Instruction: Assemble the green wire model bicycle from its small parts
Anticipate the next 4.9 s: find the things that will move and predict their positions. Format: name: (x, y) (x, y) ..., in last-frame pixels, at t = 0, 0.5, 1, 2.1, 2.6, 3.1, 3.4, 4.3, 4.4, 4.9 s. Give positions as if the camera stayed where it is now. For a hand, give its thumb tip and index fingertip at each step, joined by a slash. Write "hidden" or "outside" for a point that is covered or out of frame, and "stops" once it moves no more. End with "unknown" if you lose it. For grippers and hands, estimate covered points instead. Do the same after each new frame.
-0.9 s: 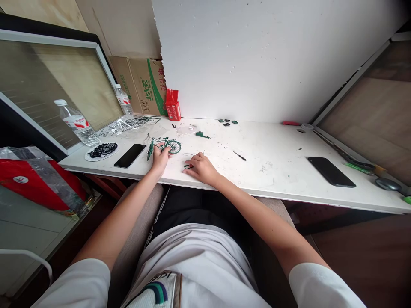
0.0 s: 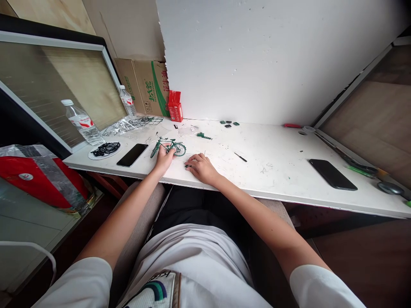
green wire model bicycle: (168, 148) (172, 147) (175, 148) (179, 151) (178, 150) (183, 153) stops
small green U-shaped kickstand: (188, 166) (191, 161) (193, 155) (196, 155) (197, 154) (196, 154) (193, 158) (193, 158) (193, 158) (198, 152)
left hand: (175, 148)/(170, 145) (178, 148)/(174, 146) (182, 150)/(178, 146) (190, 166)/(183, 145) (189, 162)/(182, 146) (195, 163)/(193, 154) (197, 167)/(195, 154) (197, 167)/(194, 155) (197, 166)/(195, 154) (196, 164)/(191, 151)
right hand: (187, 168)/(184, 165) (192, 164)/(186, 159) (196, 155)/(193, 154) (197, 157)/(196, 156) (200, 156)/(200, 156) (199, 152)/(198, 152) (195, 156)/(194, 155) (195, 156)/(194, 154) (195, 155)/(196, 153) (200, 150)/(200, 149)

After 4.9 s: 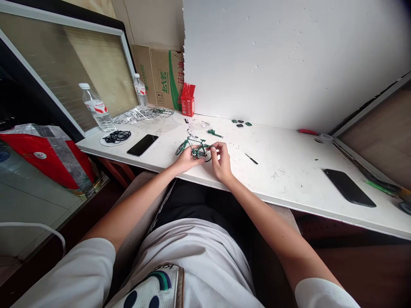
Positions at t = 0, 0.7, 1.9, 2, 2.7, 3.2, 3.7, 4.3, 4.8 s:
left hand: (206, 161)/(201, 147) (202, 151)/(192, 141) (198, 144)/(196, 144) (199, 145)/(196, 145) (198, 144)/(196, 145) (198, 144)/(196, 145) stops
right hand: (212, 147)/(212, 147) (213, 147)/(213, 147) (209, 148)/(209, 150) (209, 148)/(209, 151) (210, 146)/(209, 148) (207, 149)/(206, 152) (207, 149)/(206, 152) (206, 151)/(205, 152) (205, 152)/(203, 151)

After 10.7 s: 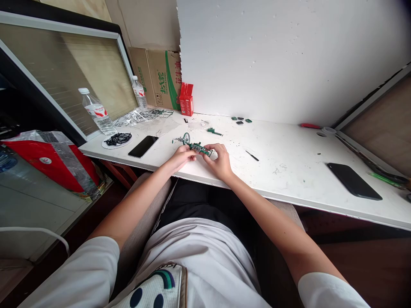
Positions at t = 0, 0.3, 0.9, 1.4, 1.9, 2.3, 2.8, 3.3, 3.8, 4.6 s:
green wire model bicycle: (195, 147) (196, 145) (199, 152) (193, 155) (194, 157) (194, 158) (194, 157) (189, 151) (186, 140) (201, 136)
left hand: (200, 153)/(196, 151) (201, 154)/(199, 154) (202, 160)/(201, 161) (196, 158)/(199, 154) (196, 158)/(197, 156) (195, 158)/(198, 156) (195, 158)/(197, 156) (194, 156)/(197, 152) (197, 154)/(202, 148) (201, 154)/(196, 156)
right hand: (203, 153)/(204, 149) (203, 151)/(205, 147) (204, 155)/(200, 151) (202, 159)/(196, 155) (198, 160)/(194, 156) (198, 159)/(195, 156) (198, 159)/(194, 156) (201, 154)/(199, 153) (200, 154)/(201, 154) (210, 145)/(209, 149)

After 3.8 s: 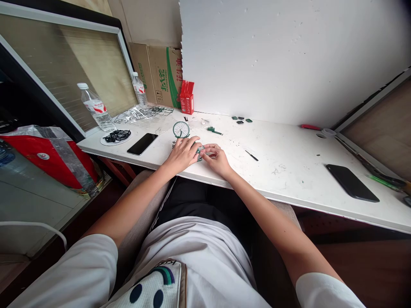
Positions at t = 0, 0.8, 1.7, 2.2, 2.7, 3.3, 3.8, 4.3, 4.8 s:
green wire model bicycle: (186, 139) (201, 135) (191, 139) (185, 137) (186, 137) (190, 138) stops
left hand: (196, 153)/(202, 147) (200, 152)/(195, 154) (199, 146)/(198, 146) (195, 141)/(192, 145) (195, 142)/(192, 145) (199, 145)/(197, 148) (199, 145)/(196, 148) (200, 147)/(198, 149) (202, 147)/(199, 149)
right hand: (199, 152)/(200, 153) (210, 143)/(208, 147) (201, 151)/(200, 148) (218, 148)/(213, 143) (218, 153)/(211, 148) (223, 150)/(217, 146) (222, 151)/(217, 149) (217, 149)/(216, 150) (212, 144)/(211, 147)

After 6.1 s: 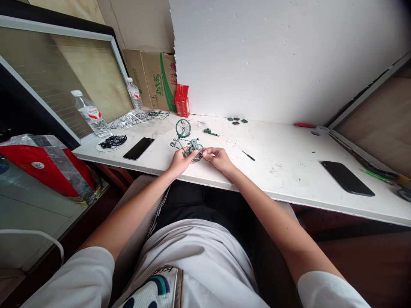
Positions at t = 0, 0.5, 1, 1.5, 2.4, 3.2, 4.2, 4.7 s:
left hand: (199, 151)/(197, 151) (200, 151)/(198, 151) (200, 151)/(198, 152) (200, 152)/(198, 152) (201, 152)/(199, 153) (204, 163)/(199, 153) (203, 161)/(198, 151) (201, 156)/(197, 150)

